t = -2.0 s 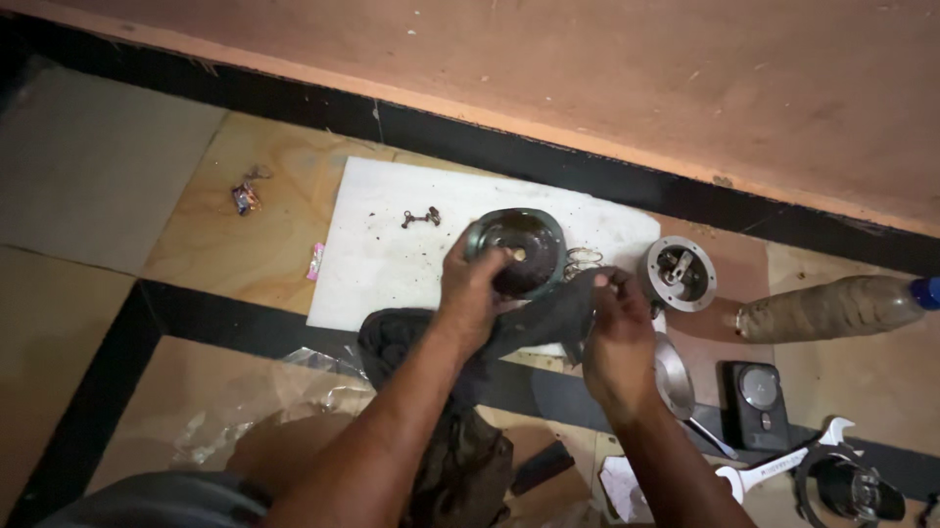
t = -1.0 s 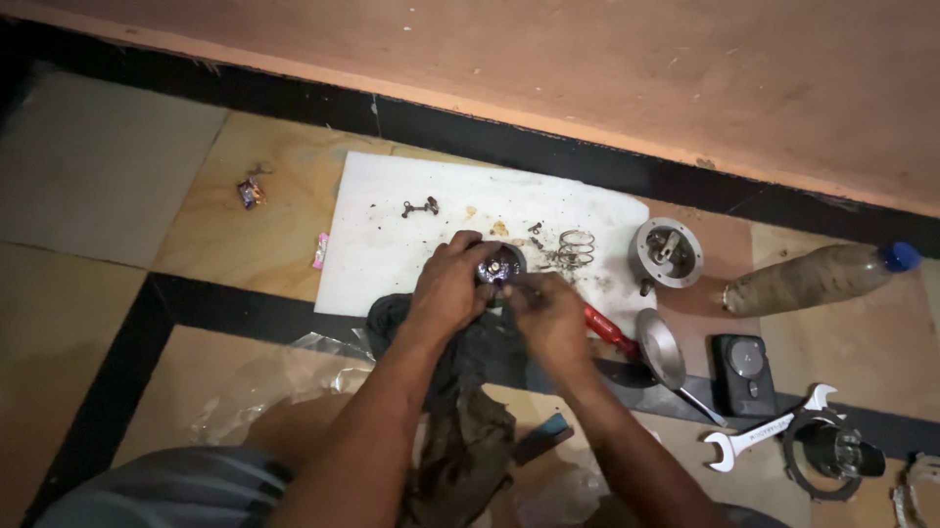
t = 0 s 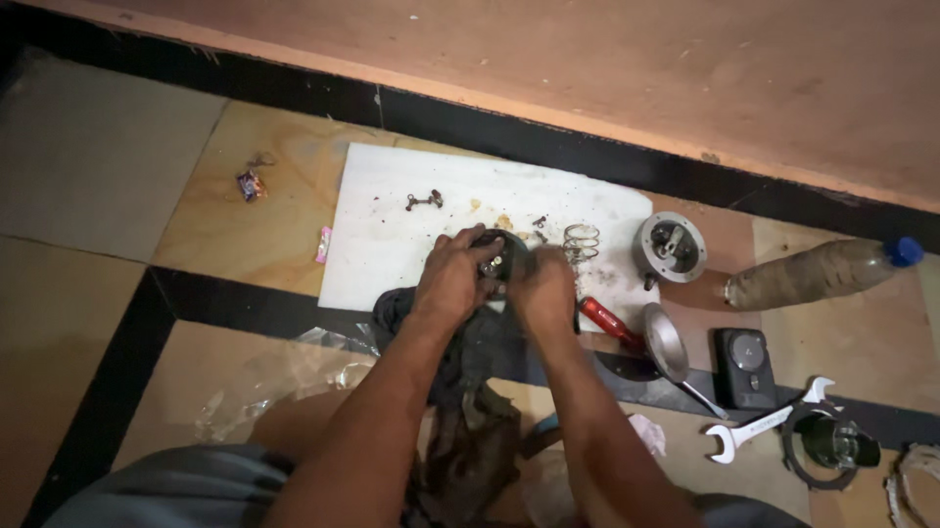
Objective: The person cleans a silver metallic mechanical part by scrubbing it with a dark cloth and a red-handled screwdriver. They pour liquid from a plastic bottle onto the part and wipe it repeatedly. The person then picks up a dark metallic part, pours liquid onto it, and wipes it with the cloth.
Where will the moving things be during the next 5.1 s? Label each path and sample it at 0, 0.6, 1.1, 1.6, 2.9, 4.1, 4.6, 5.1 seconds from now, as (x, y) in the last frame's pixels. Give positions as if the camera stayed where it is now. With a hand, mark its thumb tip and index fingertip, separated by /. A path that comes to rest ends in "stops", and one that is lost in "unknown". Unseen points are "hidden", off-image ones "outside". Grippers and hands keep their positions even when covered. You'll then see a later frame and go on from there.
right hand: (519, 262)/(527, 270) (522, 268)/(526, 274) (522, 273)/(528, 272) (520, 280)/(521, 272) (512, 250)/(517, 247) (520, 275)/(524, 272) (521, 277)/(522, 272) (512, 308)/(510, 311)

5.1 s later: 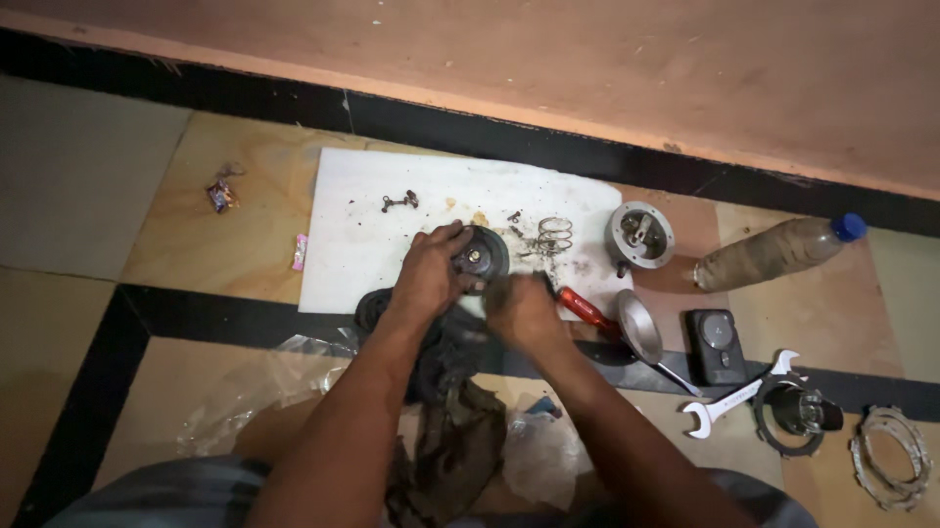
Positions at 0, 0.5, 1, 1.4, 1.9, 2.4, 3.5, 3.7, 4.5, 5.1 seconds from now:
black cloth: (441, 349) (432, 353) (409, 341) (389, 331) (341, 338) stops
olive-brown rag: (455, 447) (455, 447) (455, 447) (444, 446) (545, 330) (507, 306) (481, 292) stops
plastic bottle with blue cap: (775, 252) (775, 252) (775, 252) (775, 252) (775, 252) (775, 252) (593, 240) (604, 239) (633, 235) (638, 234)
left hand: (474, 290)/(470, 232) (461, 291)/(463, 220) (432, 276)/(430, 240) (371, 282)/(373, 267) (517, 307)/(526, 273) (496, 279)/(477, 288) (485, 223)/(488, 211) (484, 230)/(488, 217) (480, 226)/(498, 221) (492, 236)/(500, 223)
right hand: (488, 300)/(487, 303) (742, 311)/(761, 337) (462, 368)/(457, 317) (451, 391)/(469, 369) (574, 285)/(550, 284) (709, 283)/(762, 262) (583, 267)/(579, 198) (596, 266)/(576, 203) (626, 259)/(602, 199) (619, 269)/(606, 201)

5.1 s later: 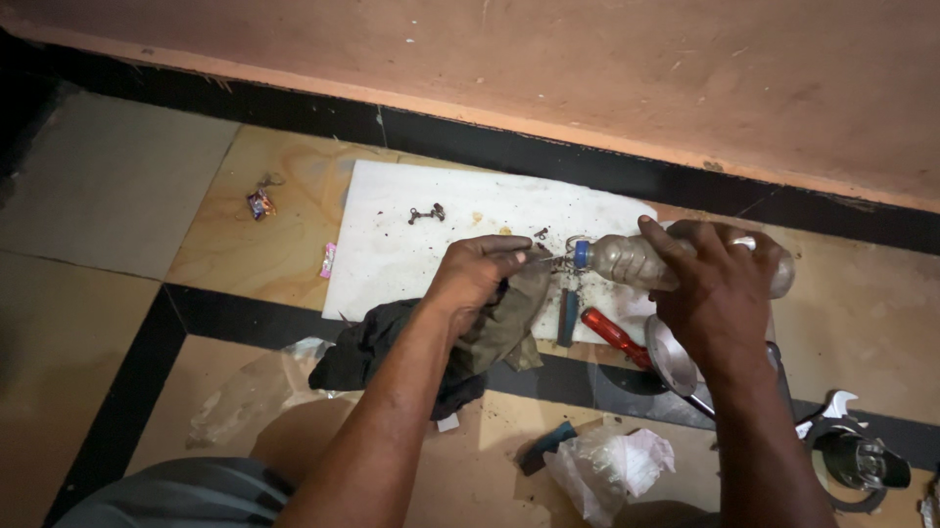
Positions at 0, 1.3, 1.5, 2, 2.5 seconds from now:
olive-brown rag: (505, 317) (523, 314) (518, 310) (498, 314) (543, 337)
plastic bottle with blue cap: (679, 263) (653, 267) (722, 261) (847, 292) (847, 292)
left hand: (525, 259)/(533, 246) (546, 259)/(549, 244) (548, 247)/(552, 230) (531, 261)/(548, 249) (524, 271)/(524, 243)
right hand: (658, 298)/(645, 227) (647, 297)/(643, 231) (691, 274)/(717, 240) (821, 307)/(905, 313) (597, 311)/(592, 327)

